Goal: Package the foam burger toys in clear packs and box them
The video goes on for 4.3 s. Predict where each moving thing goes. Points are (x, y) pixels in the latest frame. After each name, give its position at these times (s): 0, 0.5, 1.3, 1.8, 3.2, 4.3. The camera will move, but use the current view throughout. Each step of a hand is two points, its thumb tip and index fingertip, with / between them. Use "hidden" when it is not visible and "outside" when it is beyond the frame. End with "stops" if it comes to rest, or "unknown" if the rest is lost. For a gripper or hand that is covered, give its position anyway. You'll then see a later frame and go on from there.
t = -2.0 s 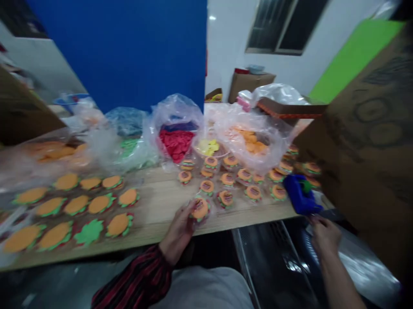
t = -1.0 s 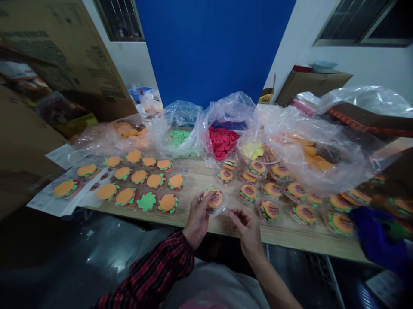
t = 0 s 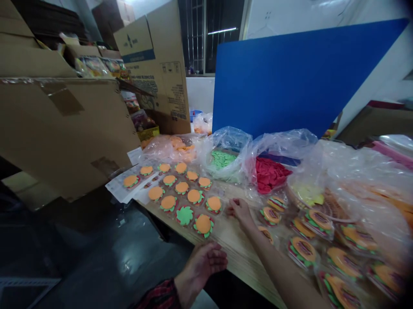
foam burger toy in clear pack: (214, 204) (214, 204) (226, 226) (234, 245) (270, 282) (271, 296)
left hand: (218, 245)/(220, 248) (216, 244)/(220, 246) (209, 217)/(227, 224) (223, 224)/(234, 235) (287, 302)/(286, 274) unknown
right hand: (229, 200)/(231, 204) (232, 195)/(233, 197) (240, 214)/(244, 216) (256, 236)/(253, 217) (277, 255)/(277, 268) (276, 269)/(279, 281)

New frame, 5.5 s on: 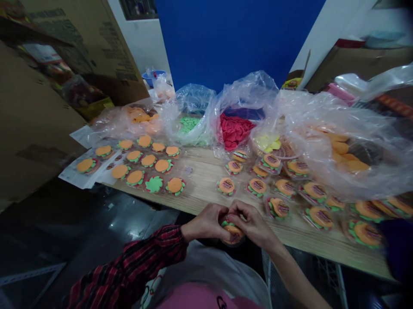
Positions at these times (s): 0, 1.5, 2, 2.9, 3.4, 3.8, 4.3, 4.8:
foam burger toy in clear pack: (232, 232) (258, 254) (248, 253) (236, 284) (246, 266) (268, 232) (270, 238) (278, 249)
left hand: (235, 240)/(235, 227) (266, 269)/(256, 249) (250, 233)/(254, 243) (238, 271)/(236, 278) (249, 272)/(245, 251) (265, 221)/(270, 224) (279, 249)/(277, 224) (278, 237)/(282, 240)
right hand: (227, 215)/(232, 220) (267, 236)/(264, 239) (256, 278)/(250, 237) (241, 277)/(242, 281) (252, 269)/(248, 258) (268, 246)/(274, 230) (286, 241)/(282, 246) (307, 254)/(296, 242)

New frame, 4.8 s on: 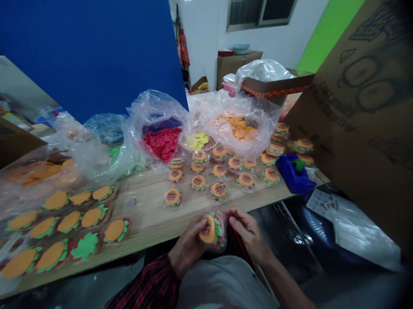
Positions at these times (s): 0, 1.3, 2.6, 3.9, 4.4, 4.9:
foam burger toy in clear pack: (212, 230) (180, 285) (176, 246) hidden (203, 204) (123, 217)
left hand: (209, 221)/(216, 220) (205, 269)/(205, 281) (214, 258)/(210, 227) unknown
right hand: (228, 220)/(223, 216) (214, 266)/(216, 275) (215, 236)/(216, 237) (311, 176)/(309, 179) (309, 190)/(309, 196) (185, 214)/(188, 223)

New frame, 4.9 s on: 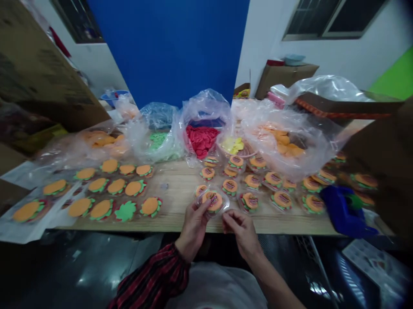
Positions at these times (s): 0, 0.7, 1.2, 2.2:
foam burger toy in clear pack: (212, 202) (172, 207) (154, 178) (154, 178)
left hand: (212, 199)/(213, 194) (177, 201)/(179, 199) (151, 227)/(155, 228) (139, 213)/(147, 219)
right hand: (222, 214)/(222, 223) (184, 211)/(189, 219) (170, 178)/(175, 182) (168, 209)/(150, 201)

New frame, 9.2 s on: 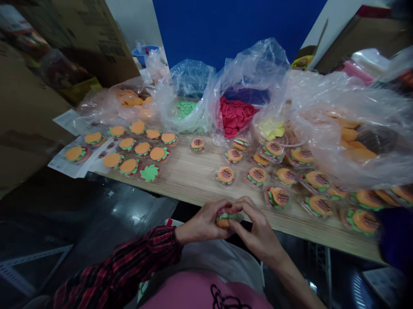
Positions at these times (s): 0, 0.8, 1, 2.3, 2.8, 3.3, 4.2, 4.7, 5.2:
foam burger toy in clear pack: (226, 218) (225, 223) (225, 224) (226, 225) (225, 223) (227, 229) (225, 228) (227, 239) (227, 227)
left hand: (232, 231)/(234, 219) (234, 239)/(236, 222) (234, 240)/(237, 221) (234, 241)/(240, 217) (234, 238)/(236, 216) (233, 235)/(243, 218) (235, 236)/(237, 221) (235, 250)/(238, 235) (238, 236)/(234, 223)
right hand: (231, 219)/(230, 216) (231, 216)/(235, 221) (233, 218)/(234, 222) (230, 216)/(233, 218) (236, 217)/(235, 215) (240, 231)/(229, 215) (235, 213)/(236, 221) (222, 218)/(226, 223) (239, 216)/(245, 226)

